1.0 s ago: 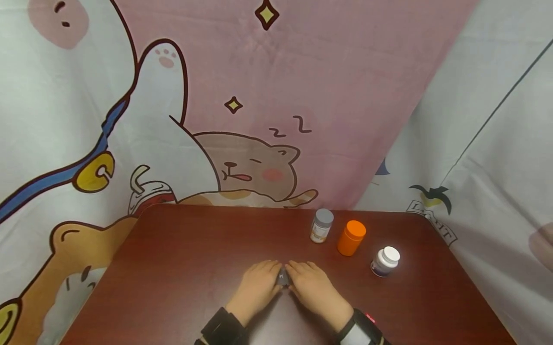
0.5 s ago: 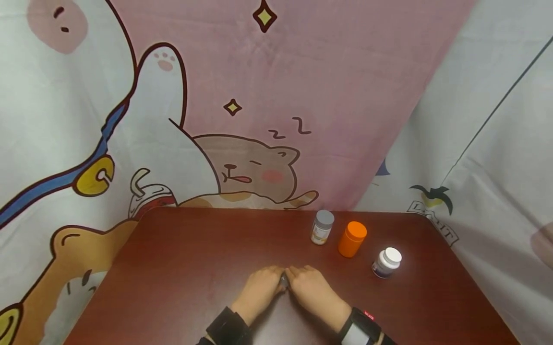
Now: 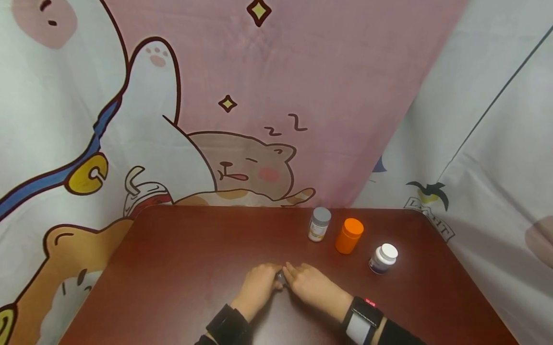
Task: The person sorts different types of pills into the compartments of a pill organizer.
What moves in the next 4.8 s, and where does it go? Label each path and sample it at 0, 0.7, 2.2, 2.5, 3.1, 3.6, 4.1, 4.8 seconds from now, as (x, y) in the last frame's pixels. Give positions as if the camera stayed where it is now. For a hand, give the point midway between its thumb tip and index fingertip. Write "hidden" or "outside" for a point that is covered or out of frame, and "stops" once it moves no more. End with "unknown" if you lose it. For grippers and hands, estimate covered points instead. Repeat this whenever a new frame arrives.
white pill bottle with dark label: (382, 261) (382, 261) (382, 261) (381, 262) (375, 268) (335, 295) (300, 332) (291, 336)
white bottle cap: (389, 251) (389, 251) (389, 251) (387, 254) (382, 260) (340, 287) (305, 324) (294, 330)
left hand: (282, 284) (280, 283) (264, 284) (256, 282) (254, 290) (268, 314) (290, 336) (299, 337)
right hand: (286, 279) (286, 264) (376, 247) (386, 255) (380, 260) (337, 290) (300, 330) (288, 333)

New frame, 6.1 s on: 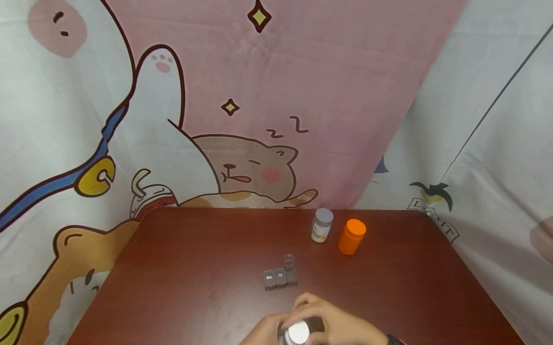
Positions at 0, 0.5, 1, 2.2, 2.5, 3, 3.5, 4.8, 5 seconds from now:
white bottle cap: (298, 333) (297, 331) (298, 332) (298, 331) (298, 331) (299, 333) (300, 333) (295, 321) (298, 318)
left hand: (300, 344) (302, 343) (302, 342) (301, 343) (300, 343) outside (306, 343) (299, 333) (299, 333)
right hand: (292, 337) (309, 334) (299, 338) (309, 335) (305, 340) (291, 342) (291, 342) (288, 327) (294, 324)

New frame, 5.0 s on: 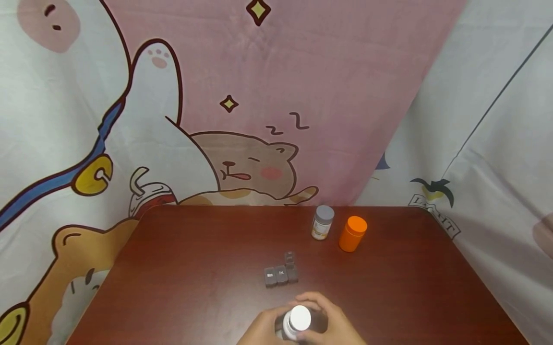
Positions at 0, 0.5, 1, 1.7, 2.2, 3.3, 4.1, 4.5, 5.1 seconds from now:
white pill bottle with dark label: (294, 327) (293, 327) (294, 327) (292, 328) (293, 327) (310, 272) (306, 268) stops
white bottle cap: (300, 317) (345, 293) (382, 301) stops
left hand: (300, 331) (299, 335) (299, 335) (281, 318) (276, 276) (281, 280) stops
right hand: (295, 323) (342, 298) (382, 309) (349, 311) (295, 329) (304, 273) (303, 270) stops

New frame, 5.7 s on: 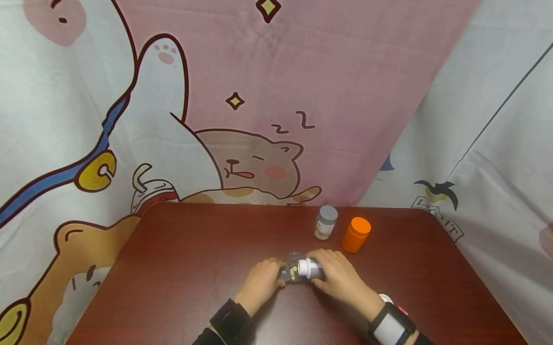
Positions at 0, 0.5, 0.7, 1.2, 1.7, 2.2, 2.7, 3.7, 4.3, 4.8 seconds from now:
white pill bottle with dark label: (312, 269) (312, 290) (305, 308) (300, 316) (299, 316) (299, 316) (299, 315) (301, 319) (298, 312) (298, 312)
white bottle cap: (385, 299) (385, 299) (385, 299) (385, 299) (385, 299) (383, 306) (385, 308) (315, 295) (302, 302) (302, 303)
left hand: (284, 279) (284, 279) (284, 279) (284, 278) (274, 275) (293, 322) (302, 323) (306, 327) (301, 314) (302, 315)
right hand: (309, 271) (307, 291) (298, 310) (292, 319) (312, 315) (370, 310) (377, 312) (314, 302) (303, 309) (300, 309)

